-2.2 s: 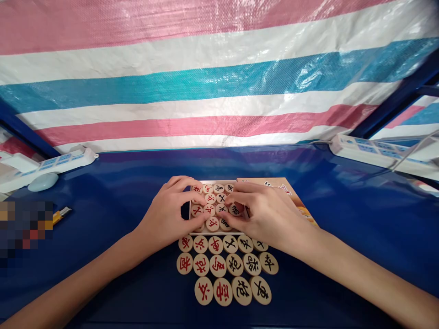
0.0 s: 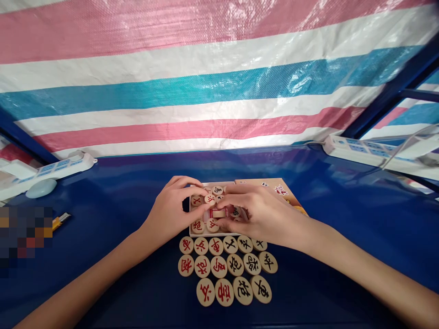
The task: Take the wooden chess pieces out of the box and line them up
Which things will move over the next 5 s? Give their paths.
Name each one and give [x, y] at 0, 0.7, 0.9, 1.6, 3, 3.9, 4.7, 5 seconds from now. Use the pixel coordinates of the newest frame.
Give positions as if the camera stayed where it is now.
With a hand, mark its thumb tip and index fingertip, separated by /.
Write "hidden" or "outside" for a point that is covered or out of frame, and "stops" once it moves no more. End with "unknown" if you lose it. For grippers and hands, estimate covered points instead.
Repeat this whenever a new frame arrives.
wooden chess piece with red soldier character: [211, 200] [210, 202] [209, 204] [210, 206] [210, 207] [215, 211] stops
wooden chess piece with black soldier character: [219, 212] [222, 202] [221, 203] [222, 201] [233, 199] [224, 206] [228, 208] [228, 210]
left hand: [208, 203]/[211, 197] [206, 206]/[210, 198] [206, 208]/[209, 200] [208, 211]/[210, 204] [204, 214]/[212, 209] [214, 216]/[216, 207] [211, 216]/[215, 207] [208, 216]/[212, 205]
right hand: [222, 218]/[219, 214] [225, 194]/[228, 203] [226, 193]/[227, 198] [227, 209]/[224, 203] [237, 207]/[233, 197] [228, 216]/[220, 203] [232, 220]/[224, 202] [232, 225]/[226, 204]

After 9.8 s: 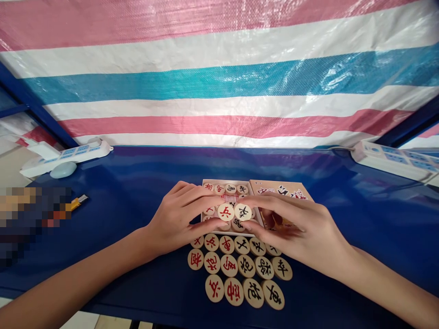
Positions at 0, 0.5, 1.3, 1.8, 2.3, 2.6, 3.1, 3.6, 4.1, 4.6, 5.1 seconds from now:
wooden chess piece with red soldier character: [226, 212] [224, 211] [225, 211] [224, 214] [224, 214] [225, 214] [224, 216] [226, 220] [225, 218] [225, 220] [227, 245]
wooden chess piece with black soldier character: [243, 212] [242, 212] [242, 216] [243, 216] [243, 217] [244, 217] [243, 219] [245, 221] [243, 221] [244, 222] [247, 250]
left hand: [221, 221]/[225, 205] [221, 220]/[225, 203] [220, 218]/[225, 202] [222, 221]/[225, 205] [222, 222]/[224, 205] [222, 222]/[225, 207] [221, 224]/[225, 210] [222, 228]/[226, 211] [221, 225]/[226, 210] [222, 228]/[226, 213] [230, 257]/[227, 236]
right hand: [251, 224]/[241, 202] [252, 227]/[243, 204] [251, 227]/[242, 207] [251, 228]/[240, 209] [251, 229]/[237, 208] [252, 231]/[240, 210] [253, 233]/[241, 212] [252, 232]/[241, 213] [250, 231]/[241, 212] [252, 236]/[242, 215] [249, 263]/[246, 246]

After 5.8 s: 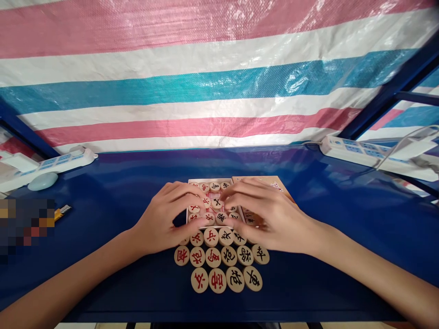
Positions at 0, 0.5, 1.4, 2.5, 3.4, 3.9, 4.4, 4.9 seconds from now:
wooden chess piece with black advisor character: [217, 202] [217, 202] [220, 194] [222, 199] [221, 205] [224, 208] [222, 211] [223, 207]
left hand: [203, 217]/[206, 210] [198, 195]/[203, 193] [206, 199]/[208, 192] [202, 207]/[210, 194] [204, 215]/[207, 200] [203, 214]/[209, 201] [205, 214]/[208, 204] [201, 213]/[212, 200]
right hand: [230, 223]/[227, 212] [227, 200]/[219, 195] [228, 201]/[224, 191] [226, 210]/[216, 192] [227, 217]/[217, 198] [229, 220]/[220, 202] [228, 220]/[221, 203] [229, 217]/[220, 199]

